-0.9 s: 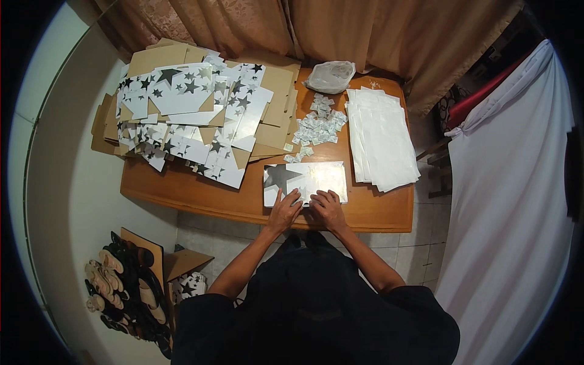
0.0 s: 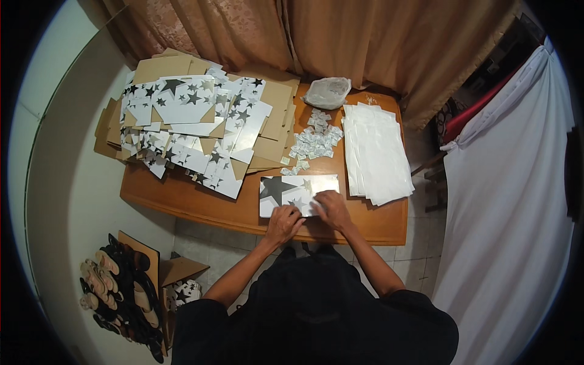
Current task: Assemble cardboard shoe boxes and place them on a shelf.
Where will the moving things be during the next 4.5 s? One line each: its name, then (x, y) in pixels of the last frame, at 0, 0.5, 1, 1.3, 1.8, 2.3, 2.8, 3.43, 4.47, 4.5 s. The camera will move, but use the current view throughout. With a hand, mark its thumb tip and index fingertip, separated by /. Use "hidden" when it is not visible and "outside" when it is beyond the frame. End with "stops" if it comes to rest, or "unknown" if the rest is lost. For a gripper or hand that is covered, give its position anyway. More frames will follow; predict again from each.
white star-patterned shoe box: (299, 195) (291, 200) (284, 221) (246, 271) outside hidden hidden hidden hidden hidden
left hand: (301, 221)/(298, 217) (335, 229)/(312, 222) (303, 247)/(281, 248) (270, 293)/(247, 300) outside unknown
right hand: (315, 208)/(316, 201) (327, 181)/(324, 175) (320, 226)/(303, 199) (281, 260)/(258, 238) outside unknown

